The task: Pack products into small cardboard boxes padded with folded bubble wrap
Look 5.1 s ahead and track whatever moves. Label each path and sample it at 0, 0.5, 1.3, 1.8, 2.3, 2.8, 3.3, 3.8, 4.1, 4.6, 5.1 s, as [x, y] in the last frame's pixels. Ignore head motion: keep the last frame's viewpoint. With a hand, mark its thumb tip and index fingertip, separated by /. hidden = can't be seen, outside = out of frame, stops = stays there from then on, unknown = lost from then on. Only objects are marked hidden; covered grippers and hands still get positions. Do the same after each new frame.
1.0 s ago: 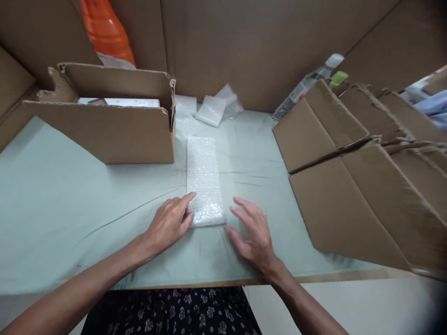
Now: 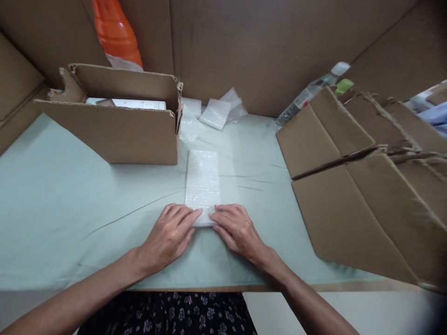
bubble wrap strip: [203, 190] [200, 192] [209, 195] [206, 205] [205, 201] [205, 205] [212, 191] [193, 205] [191, 163] [178, 95] [168, 105]
left hand: [192, 226]/[203, 211] [187, 221]/[194, 204] [188, 208]/[198, 200] [187, 212]/[203, 196] [192, 204]/[197, 192] [189, 211]/[194, 183] [198, 211]/[186, 172] [180, 218]/[198, 203] [149, 178]/[148, 153] [107, 114]/[102, 84] [108, 114]/[113, 97]
right hand: [216, 224]/[206, 218] [215, 220]/[207, 214] [217, 217]/[216, 196] [216, 213]/[207, 201] [209, 204]/[211, 185] [212, 209]/[210, 196] [209, 200]/[212, 191] [197, 207]/[196, 196] [205, 158]/[208, 154] [188, 83]/[193, 87] [174, 105]/[169, 107]

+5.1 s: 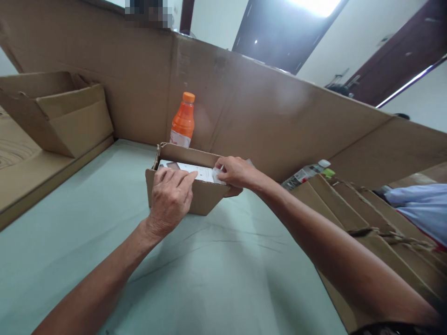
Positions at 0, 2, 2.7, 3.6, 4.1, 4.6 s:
small cardboard box with white product: [193, 186] [193, 186] [193, 186] [184, 215] [308, 236] [317, 215]
left hand: [189, 183]/[197, 173] [246, 241]/[245, 222] [159, 217]/[154, 197] [142, 231]/[131, 217] [257, 220]/[250, 209] [278, 221]/[274, 206]
right hand: [223, 176]/[216, 174] outside [232, 224]/[233, 203] [211, 239]/[215, 211] [305, 278]/[313, 262] [298, 259]/[304, 243]

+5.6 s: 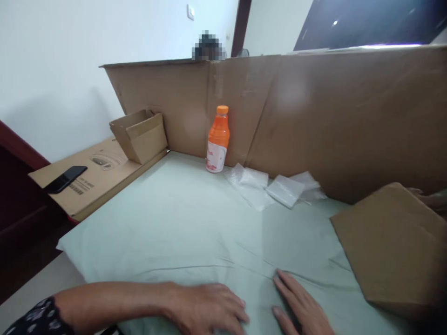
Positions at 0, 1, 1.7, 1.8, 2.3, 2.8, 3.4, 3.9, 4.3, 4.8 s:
small cardboard box with red snack packets: [141, 136] [152, 142] [171, 205] [165, 204] [206, 189] [197, 190] [217, 191] stops
clear bubble wrap sheet: [253, 194] [253, 194] [253, 194] [253, 194] [253, 194] [260, 202] [270, 236] [270, 236] [264, 240] [264, 255]
left hand: outside [147, 140]/[146, 141] [133, 218]/[128, 198] [146, 224]/[143, 211] [190, 207]/[183, 199] [189, 212]/[182, 206] [184, 205]/[184, 196] [188, 214]/[187, 196] [183, 208]/[183, 200] [180, 208]/[183, 202]
right hand: [276, 309]/[270, 280] [172, 252]/[167, 247] [204, 272]/[197, 271] [218, 256]/[210, 242] [244, 234]/[238, 216] [263, 209]/[257, 206] [239, 226]/[243, 210] [249, 232]/[252, 217] [281, 278]/[264, 253] outside

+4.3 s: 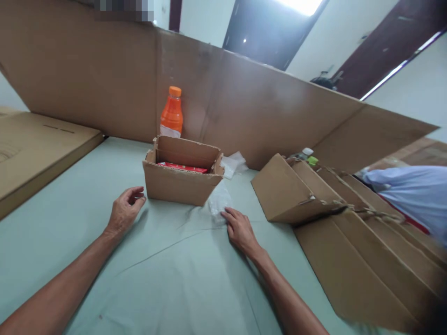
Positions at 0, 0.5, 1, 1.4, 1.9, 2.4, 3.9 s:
clear bubble wrap sheet: [220, 204] [221, 214] [221, 214] [221, 214] [225, 210] [252, 215] [252, 215]
bubble wrap piece: [228, 167] [228, 167] [228, 167] [228, 167] [228, 167] [228, 167] [232, 203]
left hand: [146, 197]/[143, 189] [143, 197]/[143, 191] [143, 198]/[145, 191] [150, 202]/[150, 203] [153, 204]/[151, 202] [196, 253]/[206, 238] [212, 233]/[217, 222]
right hand: [232, 225]/[221, 213] [234, 311]/[216, 286] unknown

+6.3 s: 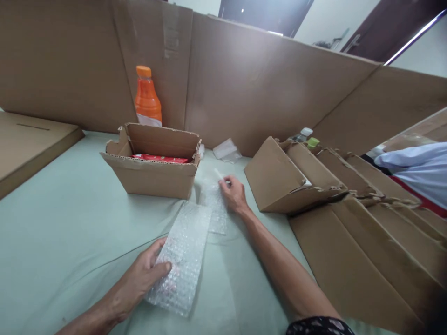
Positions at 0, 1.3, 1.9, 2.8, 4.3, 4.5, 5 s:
clear bubble wrap sheet: [215, 200] [202, 219] [209, 217] [198, 226] [194, 237] [188, 246] [192, 250]
bubble wrap piece: [182, 256] [190, 254] [208, 225] [199, 234] [195, 237] [189, 246] [192, 250]
left hand: [176, 258]/[176, 237] [181, 277]/[186, 266] [190, 214]/[193, 216] [188, 245]/[199, 234] [191, 256]/[193, 235] [194, 255]/[195, 237] [189, 263]/[194, 245]
right hand: [221, 182]/[222, 182] [219, 206]/[221, 191] [233, 230]/[227, 224] [220, 255]/[212, 245] [207, 247]/[204, 237] [201, 257]/[197, 248] [197, 258]/[194, 240]

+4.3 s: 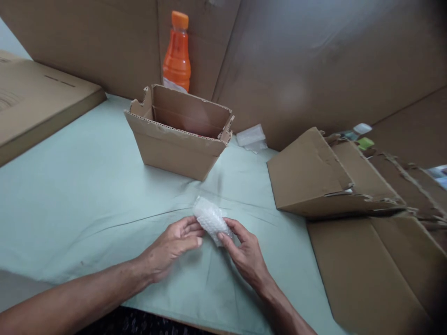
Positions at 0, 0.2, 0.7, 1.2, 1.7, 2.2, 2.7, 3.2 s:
clear bubble wrap sheet: [212, 221] [205, 228] [208, 232] [207, 238] [204, 233] [253, 121] [182, 139] [179, 142]
bubble wrap piece: [212, 221] [205, 228] [208, 232] [207, 238] [204, 233] [253, 121] [182, 139] [179, 142]
left hand: [206, 238]/[207, 219] [208, 238]/[209, 221] [201, 244]/[208, 228] [192, 251]/[197, 244] [177, 201]/[187, 174] [156, 161]/[168, 150] [156, 161]/[166, 156] [153, 164]/[164, 156]
right hand: [220, 233]/[217, 222] [214, 241]/[209, 231] [211, 242]/[210, 224] [211, 247]/[206, 228] [217, 236]/[212, 231] [259, 128]/[266, 117] [194, 141]/[196, 138] [199, 141]/[200, 145]

